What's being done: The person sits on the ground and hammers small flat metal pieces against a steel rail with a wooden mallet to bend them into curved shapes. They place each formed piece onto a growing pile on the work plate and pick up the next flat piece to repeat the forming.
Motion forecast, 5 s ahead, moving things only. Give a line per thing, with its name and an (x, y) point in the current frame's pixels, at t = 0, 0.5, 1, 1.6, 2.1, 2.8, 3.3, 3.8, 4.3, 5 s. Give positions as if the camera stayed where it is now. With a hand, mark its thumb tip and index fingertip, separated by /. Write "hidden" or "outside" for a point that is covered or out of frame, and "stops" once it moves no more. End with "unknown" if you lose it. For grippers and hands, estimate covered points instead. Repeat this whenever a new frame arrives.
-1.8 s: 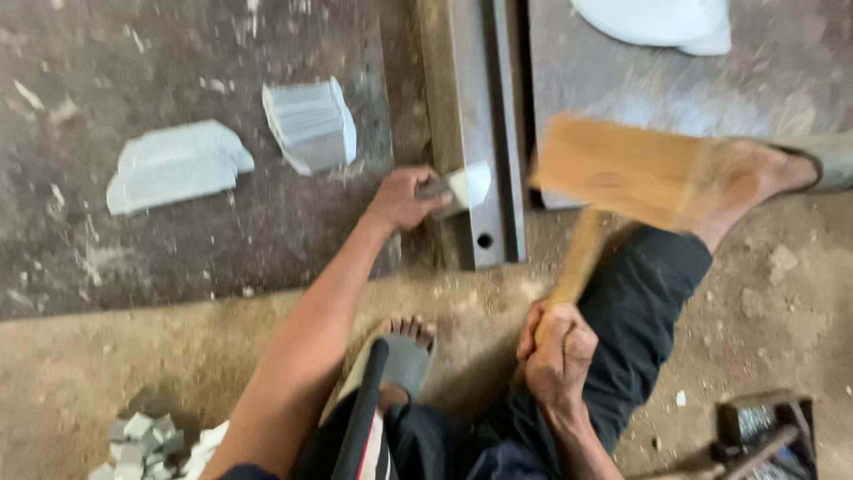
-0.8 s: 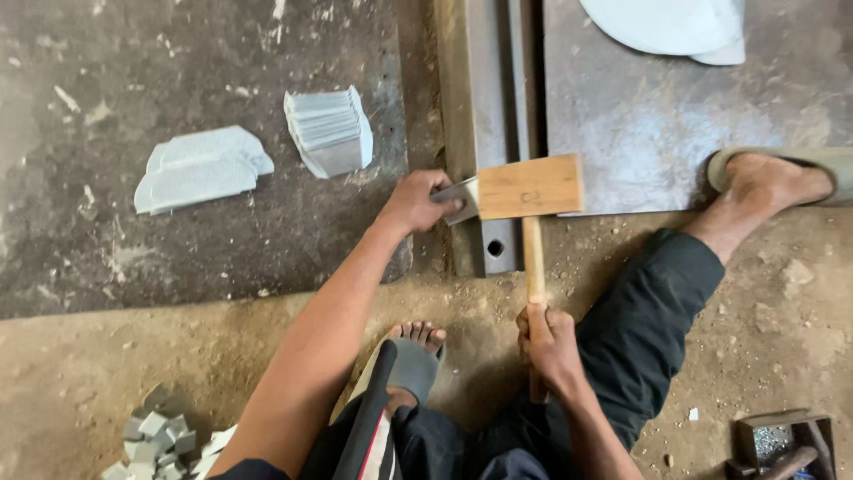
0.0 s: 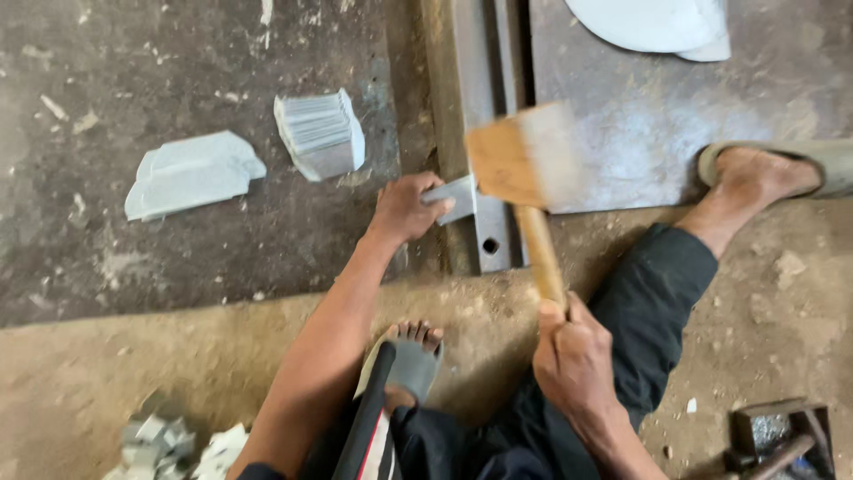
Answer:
wooden mallet: (522, 160) (579, 187) (576, 205) (576, 205) (570, 207) (534, 178) (544, 141) (605, 158) (551, 198) (555, 171)
small bent sheet-metal piece: (452, 199) (450, 202) (473, 258) (475, 258) (460, 200) (464, 194) (465, 189) (463, 192) (461, 196) (457, 196)
left hand: (452, 204)/(443, 192) (450, 206)/(440, 202) (462, 254)/(460, 237) (461, 254)/(456, 235) (449, 208)/(458, 197) (458, 204)/(464, 185) (459, 199)/(465, 181) (457, 198)/(463, 182) (453, 202)/(458, 183) (449, 204)/(454, 187)
right hand: (540, 308)/(542, 326) (558, 270)/(552, 295) (495, 264)/(492, 248) (494, 264)/(487, 252) (536, 281)/(554, 270) (528, 304)/(517, 329) (541, 294)/(532, 317) (565, 312)/(539, 327) (529, 323)/(518, 340) (533, 299)/(516, 324)

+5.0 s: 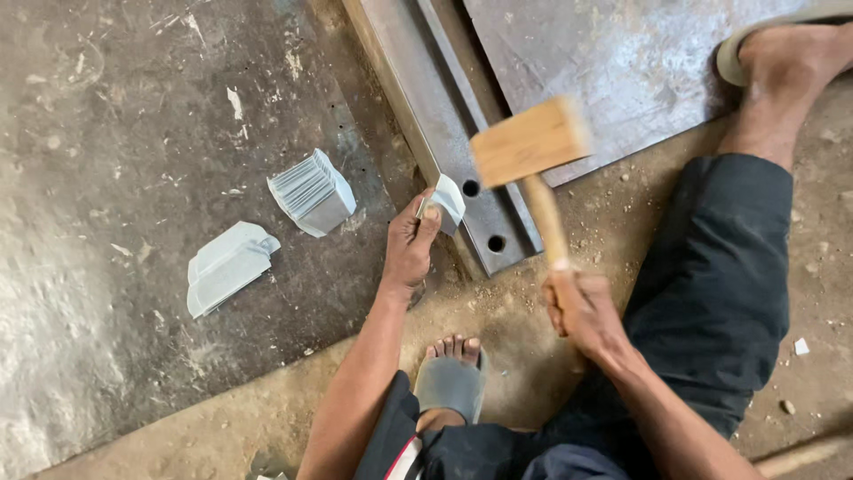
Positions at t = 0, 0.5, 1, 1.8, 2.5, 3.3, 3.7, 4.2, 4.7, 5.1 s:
wooden mallet: (529, 143) (630, 113) (514, 170) (578, 131) (592, 187) (588, 179) (583, 170) (643, 184) (635, 219) (519, 199)
small bent sheet-metal piece: (445, 203) (445, 207) (443, 207) (443, 207) (501, 324) (437, 188) (445, 187) stops
left hand: (437, 214)/(441, 194) (437, 212)/(437, 195) (433, 211)/(438, 205) (434, 209)/(438, 209) (490, 258)/(514, 274) (428, 179)/(425, 163) (434, 173)/(430, 156) stops
right hand: (558, 277)/(551, 307) (604, 256)/(579, 275) (557, 275)/(547, 291) (568, 254)/(555, 280) (521, 285)/(518, 269) (564, 271)/(590, 269) (590, 272)/(587, 300) (576, 320)/(566, 341) (581, 326)/(575, 327) (563, 323)/(559, 337)

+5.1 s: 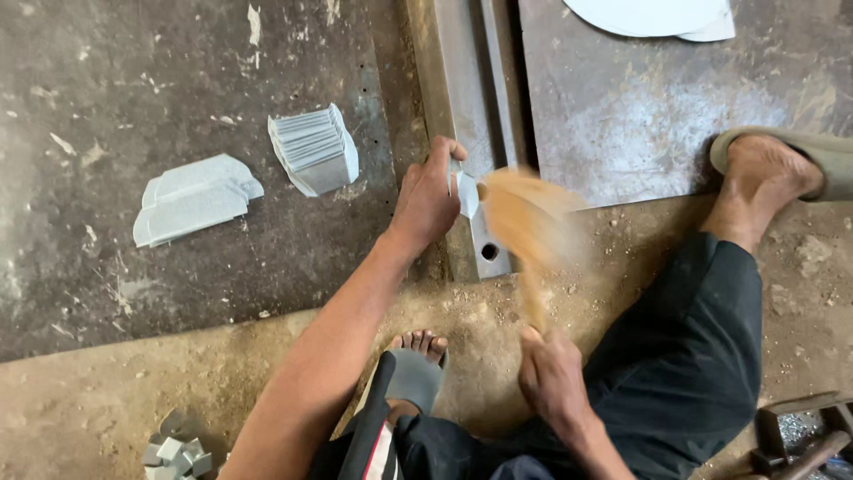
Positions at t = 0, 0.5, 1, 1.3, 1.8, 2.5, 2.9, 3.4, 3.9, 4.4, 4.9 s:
wooden mallet: (530, 220) (704, 220) (563, 172) (567, 167) (536, 187) (661, 217) (526, 223) (513, 203) stops
small bent sheet-metal piece: (464, 188) (454, 188) (448, 187) (447, 188) (439, 190) (436, 192) (375, 231) (350, 218) (331, 164) (334, 170) (334, 170)
left hand: (452, 171)/(456, 153) (448, 171)/(450, 153) (442, 177)/(442, 157) (442, 178)/(442, 158) (440, 180)/(438, 161) (438, 179)/(437, 159) (371, 218)/(364, 212) (345, 241)/(322, 214) (329, 186)/(304, 153) (209, 224)/(164, 188) (200, 243)/(168, 217)
right hand: (542, 346)/(532, 358) (564, 321)/(547, 334) (544, 301)/(532, 327) (540, 292)/(532, 312) (533, 313)/(524, 342) (556, 312)/(538, 334) (534, 312)/(523, 347) (526, 291)/(515, 327) stops

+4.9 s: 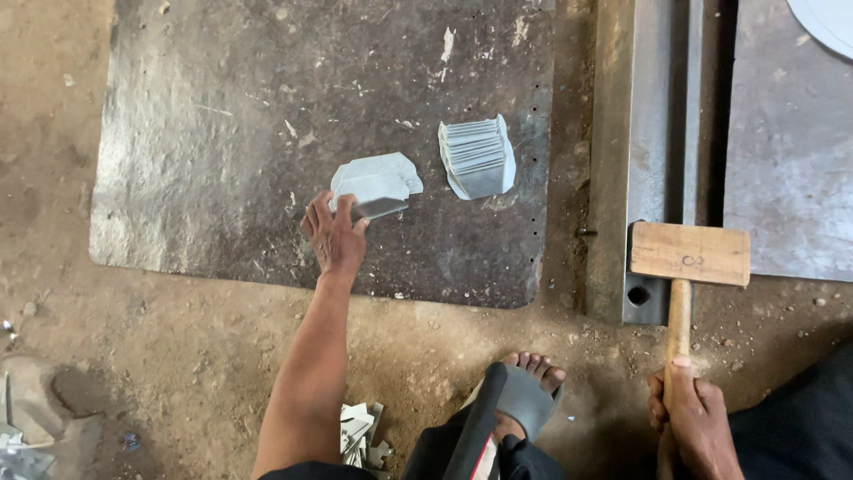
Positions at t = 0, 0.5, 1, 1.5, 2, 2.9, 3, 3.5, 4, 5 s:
wooden mallet: (689, 253) (690, 253) (690, 254) (690, 250) (784, 273) (722, 260) outside outside (786, 264) (713, 228)
small sheet-metal blank with rounded end: (373, 208) (404, 213) (441, 207) (590, 251) (618, 256) (612, 253) (614, 253) (612, 252) (606, 251) (604, 247)
left hand: (365, 226)/(350, 200) (380, 228)/(379, 217) (421, 218)/(421, 207) (564, 251)/(576, 234) (598, 258)/(622, 234) (596, 251)/(624, 229) (595, 251)/(622, 231) (596, 249)/(600, 233) (597, 253)/(599, 234) (595, 248)/(597, 225)
right hand: (678, 360)/(654, 392) (677, 359)/(652, 390) (679, 362)/(653, 393) (684, 362)/(658, 395) (722, 414)/(710, 434) (714, 433)/(701, 459) (754, 459)/(729, 465) (755, 475)/(738, 471) (726, 423)/(697, 440) (718, 418)/(714, 424)

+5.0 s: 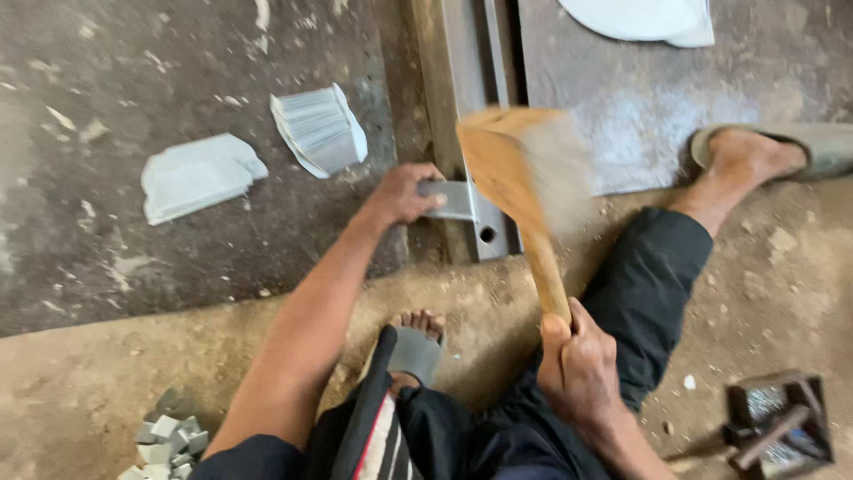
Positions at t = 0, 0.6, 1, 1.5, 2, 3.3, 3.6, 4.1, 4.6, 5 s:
wooden mallet: (522, 169) (527, 188) (762, 186) (526, 187) (586, 220) (586, 220) (586, 220) (583, 219) (586, 212) (553, 186)
small sheet-metal blank with rounded end: (448, 200) (449, 198) (447, 202) (443, 200) (456, 262) (499, 275) (496, 273) (453, 194) (458, 190) (457, 188)
left hand: (440, 202)/(438, 182) (441, 200)/(440, 179) (440, 204)/(437, 184) (433, 202)/(431, 179) (451, 259)/(464, 230) (475, 284)/(482, 264) (479, 279)/(486, 256) (445, 201)/(452, 187) (448, 193)/(452, 175) (446, 191)/(451, 173)
right hand: (548, 313)/(547, 320) (550, 327)/(550, 329) (605, 327)/(580, 325) (534, 303)/(524, 335) (499, 291)/(497, 277) (515, 282)/(507, 282) (513, 275)/(507, 276) (534, 259)/(557, 255) (558, 272)/(557, 286) (550, 311)/(537, 333)

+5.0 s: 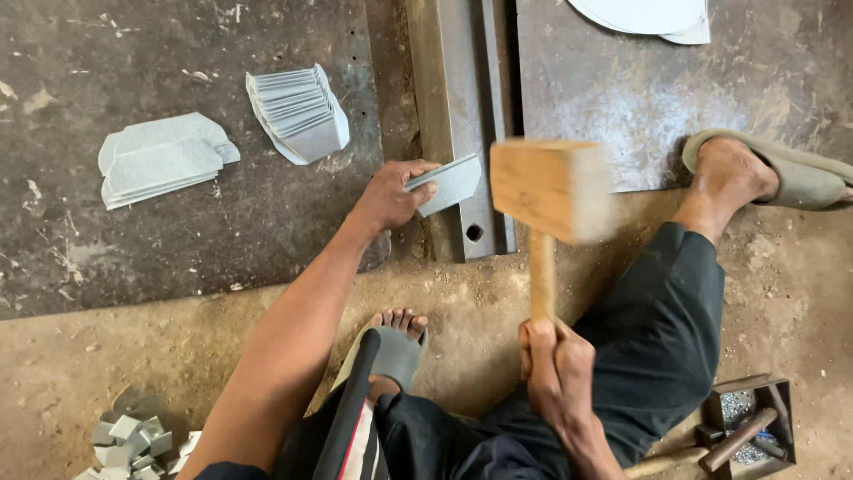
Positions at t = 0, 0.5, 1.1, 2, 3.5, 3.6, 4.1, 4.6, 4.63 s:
wooden mallet: (549, 189) (601, 201) (665, 119) (703, 188) (508, 147) (556, 206) (612, 151) (649, 186) (554, 171)
right hand: (542, 324)/(526, 346) (549, 312)/(529, 337) (576, 294)/(549, 307) (561, 289)/(541, 296) (527, 293)/(533, 307) (530, 304)/(532, 305) (565, 297)/(542, 317) (551, 296)/(530, 314) (540, 294)/(524, 316)

